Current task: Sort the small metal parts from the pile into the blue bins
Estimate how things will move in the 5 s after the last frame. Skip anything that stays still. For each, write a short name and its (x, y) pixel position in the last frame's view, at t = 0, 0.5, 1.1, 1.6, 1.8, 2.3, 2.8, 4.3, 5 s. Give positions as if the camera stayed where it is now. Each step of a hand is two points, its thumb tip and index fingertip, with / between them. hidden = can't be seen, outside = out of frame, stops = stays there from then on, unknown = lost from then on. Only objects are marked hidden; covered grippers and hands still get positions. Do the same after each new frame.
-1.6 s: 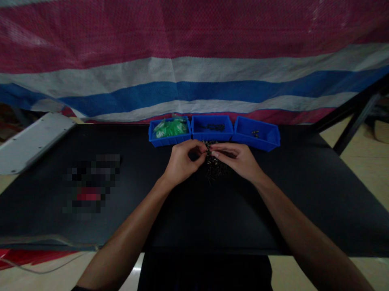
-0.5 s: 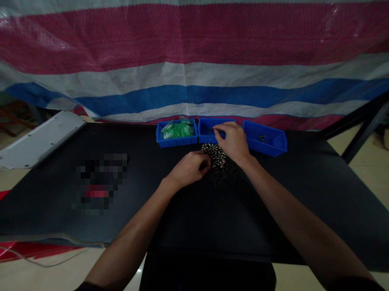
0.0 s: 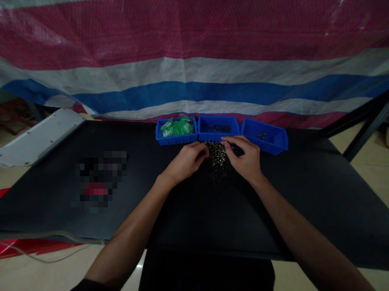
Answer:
small metal part: (208, 151) (210, 151) (219, 127) hidden hidden hidden hidden hidden hidden
left hand: (207, 155)/(210, 157) (209, 156)/(208, 146) (218, 185)/(217, 172) (212, 169)/(213, 168) (213, 168)/(214, 168) (211, 157)/(216, 150) (213, 154)/(211, 150) (210, 153)/(210, 153) (211, 154)/(211, 153)
right hand: (226, 145)/(219, 140) (215, 155)/(208, 151) (222, 128)/(215, 124) (219, 142)/(214, 137) (223, 147)/(217, 141) (224, 149)/(217, 144) (217, 157)/(213, 153) (223, 148)/(216, 143) (217, 153)/(215, 149)

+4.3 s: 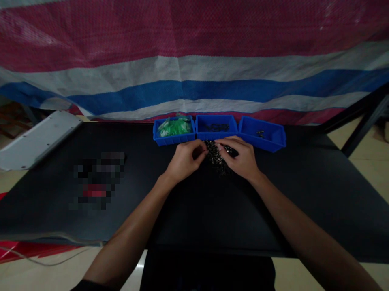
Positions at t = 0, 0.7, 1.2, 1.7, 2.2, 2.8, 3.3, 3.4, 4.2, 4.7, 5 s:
left hand: (207, 152)/(208, 152) (209, 153)/(209, 152) (207, 169)/(207, 168) (203, 162)/(206, 163) (204, 156)/(208, 153) (204, 155)/(207, 153) (209, 167)/(212, 161) (208, 171)/(211, 167) (207, 162)/(210, 163) (205, 151)/(210, 150) (202, 146)/(204, 143)
right hand: (220, 146)/(213, 142) (215, 151)/(212, 147) (217, 123)/(211, 116) (214, 128)/(210, 126) (214, 149)/(208, 145) (212, 156)/(207, 151) (214, 145)/(209, 137) (209, 146)/(202, 136) (211, 141)/(203, 136) (225, 135)/(220, 124) (215, 145)/(210, 137)

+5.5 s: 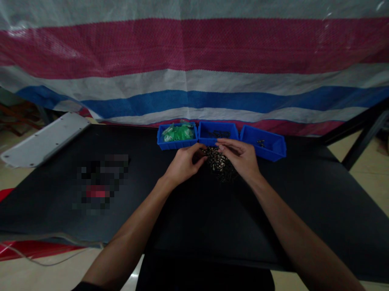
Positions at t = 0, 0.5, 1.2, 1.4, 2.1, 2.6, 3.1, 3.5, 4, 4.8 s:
small metal part: hidden hidden hidden (202, 152) (209, 154) (222, 146) hidden hidden hidden hidden
small metal part: hidden hidden hidden hidden hidden hidden (208, 153) (233, 140) hidden hidden
left hand: (206, 159)/(209, 150) (204, 165)/(205, 163) (201, 164)/(203, 165) (202, 157)/(204, 159) (206, 157)/(206, 153) (200, 162)/(204, 161) (208, 155)/(202, 146) (209, 166)/(213, 164) (206, 165)/(208, 166) (207, 157)/(209, 155)
right hand: (219, 147)/(215, 140) (229, 147)/(223, 140) (227, 145)/(223, 140) (225, 147)/(219, 141) (212, 156)/(209, 152) (223, 144)/(220, 138) (212, 159)/(208, 153) (238, 136)/(236, 130) (241, 139)/(242, 125) (212, 157)/(209, 152)

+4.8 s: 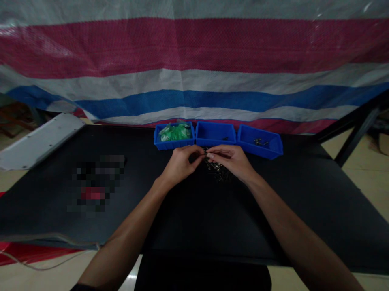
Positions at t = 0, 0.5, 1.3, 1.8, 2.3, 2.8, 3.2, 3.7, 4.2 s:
small metal part: hidden hidden hidden hidden hidden hidden (209, 152) (239, 134) hidden
left hand: (204, 156)/(206, 155) (204, 166)/(205, 167) (202, 151)/(204, 151) (205, 166)/(210, 163) (207, 169)/(210, 170) (208, 169)/(210, 170) (206, 157)/(208, 158) (212, 174)/(213, 169) (207, 168)/(209, 164)
right hand: (209, 156)/(206, 152) (222, 142)/(226, 123) (210, 156)/(206, 150) (221, 142)/(226, 122) (222, 142)/(230, 120) (220, 143)/(222, 127) (212, 156)/(209, 152) (240, 135)/(238, 131) (234, 139)/(228, 133)

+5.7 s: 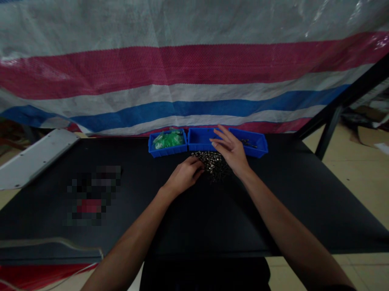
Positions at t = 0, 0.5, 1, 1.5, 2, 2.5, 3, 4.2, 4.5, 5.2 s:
small metal part: hidden hidden hidden hidden (203, 156) (205, 159) (232, 137) hidden hidden hidden
left hand: (203, 170)/(205, 170) (201, 164)/(202, 165) (201, 160)/(201, 161) (197, 171)/(198, 171) (203, 158)/(194, 150) (207, 160)/(195, 151) (204, 175)/(205, 169) (201, 159)/(202, 159) (202, 165)/(203, 164) (198, 161)/(201, 156)
right hand: (212, 143)/(216, 123) (212, 147)/(208, 142) (204, 165)/(200, 159) (216, 146)/(218, 128) (208, 161)/(203, 155) (207, 163)/(204, 159) (233, 138)/(229, 136) (205, 163)/(202, 157) (211, 160)/(210, 155) (212, 152)/(210, 149)

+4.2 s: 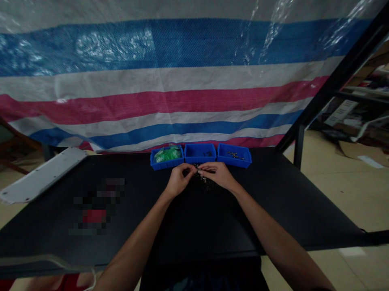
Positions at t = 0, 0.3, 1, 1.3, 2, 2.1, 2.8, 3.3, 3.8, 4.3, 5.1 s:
small metal part: hidden hidden (194, 168) (197, 168) (198, 170) (198, 170) (211, 148) hidden hidden hidden hidden
left hand: (196, 170)/(196, 171) (197, 176)/(198, 175) (193, 172)/(196, 168) (195, 169)/(192, 159) (198, 173)/(192, 158) (198, 173)/(193, 159) (195, 171)/(197, 164) (194, 172)/(198, 166) (194, 173)/(198, 167) (195, 174)/(200, 168) (196, 175)/(201, 172)
right hand: (199, 173)/(197, 169) (203, 170)/(203, 167) (205, 164)/(203, 162) (200, 172)/(198, 167) (199, 172)/(197, 169) (199, 172)/(197, 170) (213, 149)/(209, 145) (209, 151)/(205, 150) stops

